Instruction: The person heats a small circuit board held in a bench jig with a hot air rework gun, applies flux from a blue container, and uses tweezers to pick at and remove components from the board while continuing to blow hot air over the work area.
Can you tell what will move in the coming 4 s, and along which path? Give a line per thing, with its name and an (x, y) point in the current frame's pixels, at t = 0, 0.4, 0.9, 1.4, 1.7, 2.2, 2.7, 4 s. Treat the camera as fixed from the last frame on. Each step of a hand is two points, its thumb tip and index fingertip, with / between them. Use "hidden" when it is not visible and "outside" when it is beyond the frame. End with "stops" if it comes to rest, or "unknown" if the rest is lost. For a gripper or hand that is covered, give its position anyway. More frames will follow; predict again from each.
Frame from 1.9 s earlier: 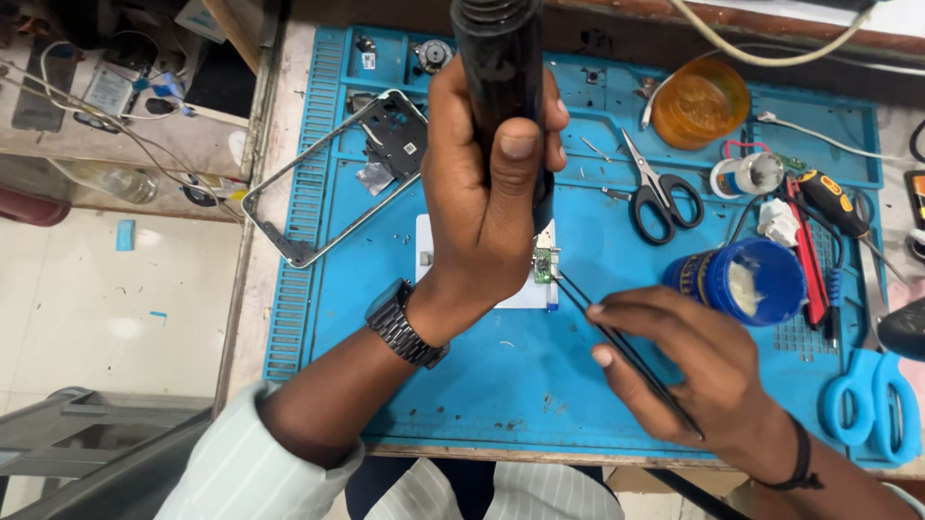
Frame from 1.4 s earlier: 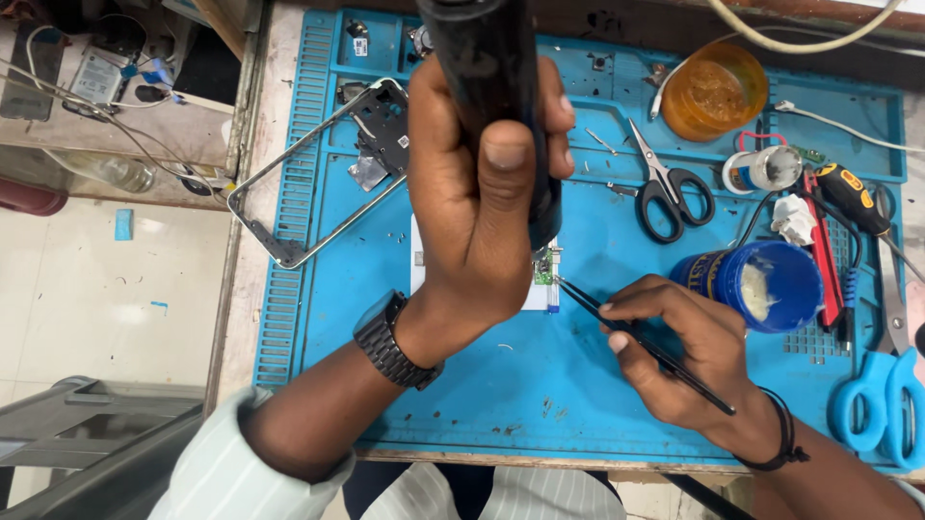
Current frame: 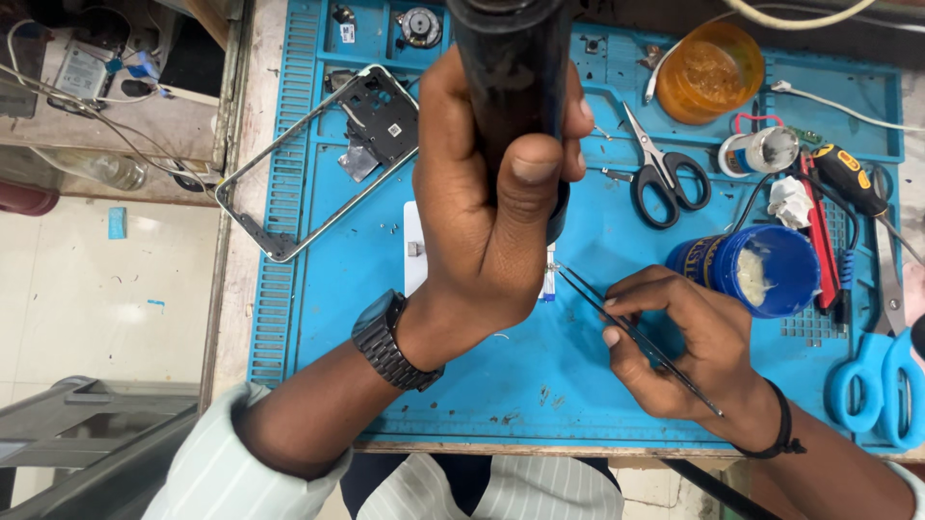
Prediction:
black hot air rework gun: (515, 94) (520, 98) (523, 91) (498, 84) (502, 88) (504, 85) (500, 85) (490, 94)
black tweezers: (640, 341) (636, 341) (640, 343) (636, 346) (638, 343) (641, 321) (647, 320) (825, 173)
left hand: (535, 165)/(522, 76) (541, 173)/(535, 91) (544, 156)/(536, 82) (520, 145)/(517, 61) (525, 149)/(520, 68) (521, 147)/(517, 65) (515, 143)/(518, 70) (502, 153)/(515, 85)
right hand: (609, 325)/(619, 307) (607, 327)/(618, 309) (611, 327)/(621, 309) (607, 333)/(617, 313) (613, 334)/(620, 310) (619, 312)/(620, 294) (627, 314)/(627, 292) (686, 277)/(786, 180)

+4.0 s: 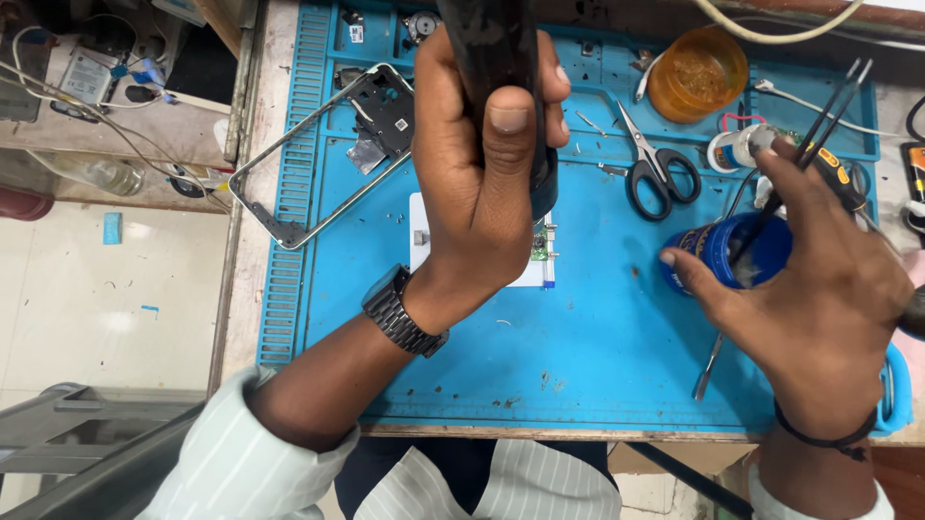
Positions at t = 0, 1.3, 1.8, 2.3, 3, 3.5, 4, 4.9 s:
black hot air rework gun: (500, 69) (503, 118) (497, 107) (489, 98) (582, 100) (601, 106) (582, 104) (512, 167)
black tweezers: (804, 156) outside (817, 296) (615, 397) (604, 475) outside (686, 368) (690, 355)
blue flux container: (730, 256) (917, 240) (919, 243) outside stops
left hand: (512, 120)/(521, 66) (506, 158)/(514, 66) (501, 136)/(508, 69) (467, 96)/(484, 45) (579, 101)/(586, 50) (615, 113)/(615, 75) (579, 98)/(596, 81) (491, 179)/(513, 112)
right hand: (678, 260)/(769, 163) (885, 239)/outside outside (559, 438)/(590, 414) (564, 461)/(583, 499) outside (697, 398)/(667, 341) (635, 351)/(638, 333)

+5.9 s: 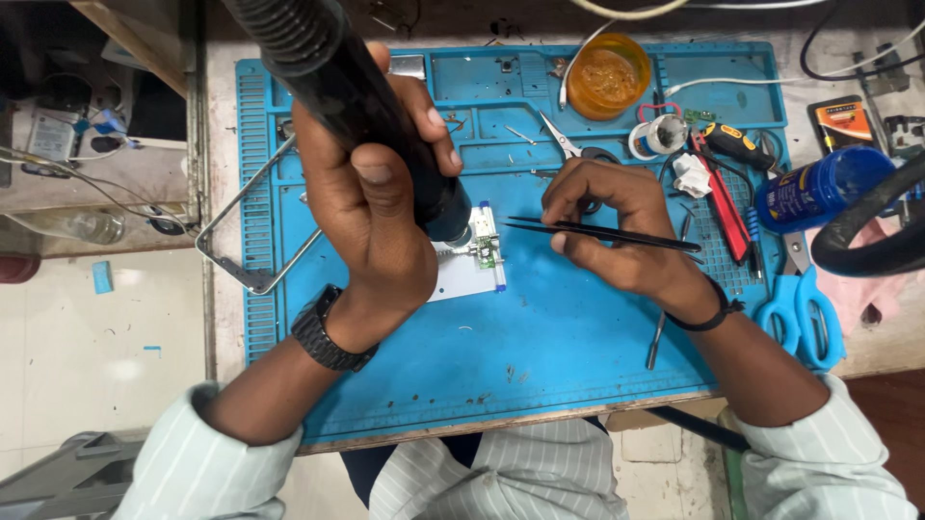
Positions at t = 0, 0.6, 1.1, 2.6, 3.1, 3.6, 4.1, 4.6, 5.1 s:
black hot air rework gun: (373, 127) (344, 157) (375, 225) (369, 166) (355, 152) (359, 148) (339, 117) (410, 92) (421, 132)
black tweezers: (603, 234) (793, 494) hidden hidden hidden hidden (617, 346) (615, 233) (627, 255)
left hand: (374, 172)/(377, 73) (330, 208)/(333, 102) (332, 238)/(350, 169) (370, 220)/(379, 126) (357, 202)/(368, 108) (354, 192)/(364, 100) (287, 115)/(324, 52) (410, 18)/(404, 37) (445, 36)/(441, 94)
right hand: (555, 245)/(556, 222) (764, 519)/(768, 452) (631, 420)/(642, 397) (639, 454)/(640, 450) (642, 449)/(639, 431) (739, 470)/(735, 458) (593, 383)/(591, 320) (591, 236)/(573, 206) (586, 232)/(573, 206)

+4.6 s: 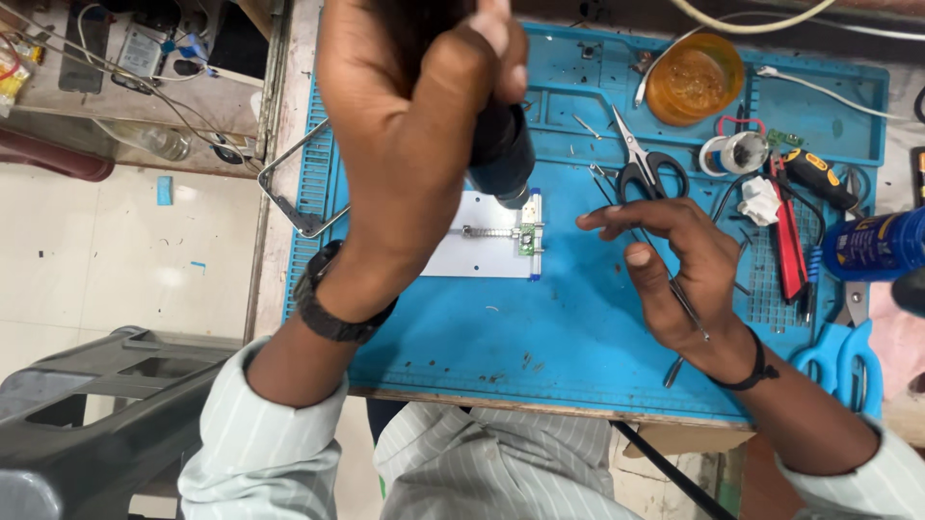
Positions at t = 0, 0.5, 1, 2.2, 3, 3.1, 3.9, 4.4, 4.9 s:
black hot air rework gun: (470, 87) (473, 126) (453, 148) (544, 108) (554, 126) (524, 143) (382, 159) (391, 161) (391, 164)
black tweezers: (650, 253) (658, 276) (625, 257) (589, 253) (647, 253) (643, 255) (628, 254) (617, 252) (615, 253)
left hand: (482, 15)/(473, 31) (514, 37)/(500, 92) (481, 64)/(465, 104) (651, 33)/(582, 112) (664, 68)/(607, 126) (615, 95)/(556, 147) (376, 83)/(370, 133) (377, 99)/(371, 146) (380, 103)/(373, 149)
right hand: (624, 252)/(614, 216) (621, 245)/(615, 216) (592, 236)/(590, 213) (560, 253)/(571, 213) (618, 233)/(605, 225) (612, 237)/(602, 228) (596, 240)/(586, 241) (590, 241)/(579, 243) (588, 241)/(579, 242)

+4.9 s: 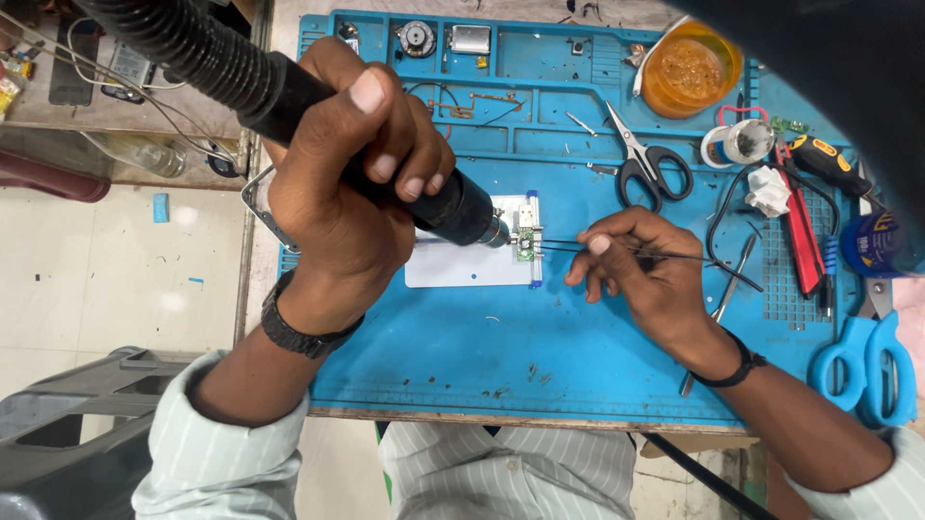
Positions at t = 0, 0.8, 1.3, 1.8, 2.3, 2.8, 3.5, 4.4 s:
black hot air rework gun: (379, 159) (381, 159) (379, 154) (392, 150) (326, 159) (337, 163) (338, 166) (361, 182)
black tweezers: (627, 251) (627, 252) (626, 252) (643, 264) (654, 390) (646, 404) (643, 419) (632, 405)
left hand: (362, 90)/(358, 145) (367, 94)/(358, 149) (366, 90)/(357, 143) (383, 74)/(371, 125) (285, 64)/(294, 110) (265, 68)/(307, 139) (198, 98)/(269, 160) (247, 89)/(290, 146)
right hand: (597, 240)/(587, 242) (598, 242)/(587, 244) (598, 242)/(586, 245) (599, 253)/(587, 249) (606, 374)/(628, 354) (614, 376)/(625, 380) (616, 382)/(621, 392) (595, 401)/(614, 390)

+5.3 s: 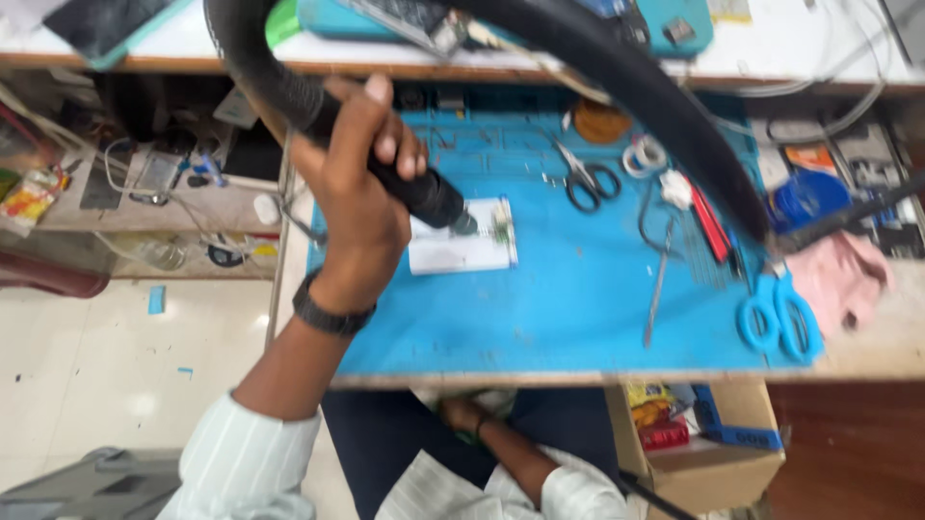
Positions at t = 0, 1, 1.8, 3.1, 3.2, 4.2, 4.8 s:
black hot air rework gun: (387, 168) (386, 135) (412, 114) (434, 124) (424, 122) (398, 150) (395, 156)
black tweezers: hidden hidden (588, 478) (600, 253) (599, 244) (590, 237) (596, 262)
left hand: (375, 94)/(366, 127) (380, 71)/(369, 104) (417, 51)/(408, 96) (451, 71)/(444, 112) (431, 68)/(428, 99) (371, 78)/(363, 122) (371, 89)/(365, 131)
right hand: (403, 394)/(405, 391) (476, 342)/(473, 340) (586, 496)/(553, 470) (572, 242)/(573, 226) (577, 237)/(576, 221) (565, 228)/(560, 216) (559, 259)/(565, 251)

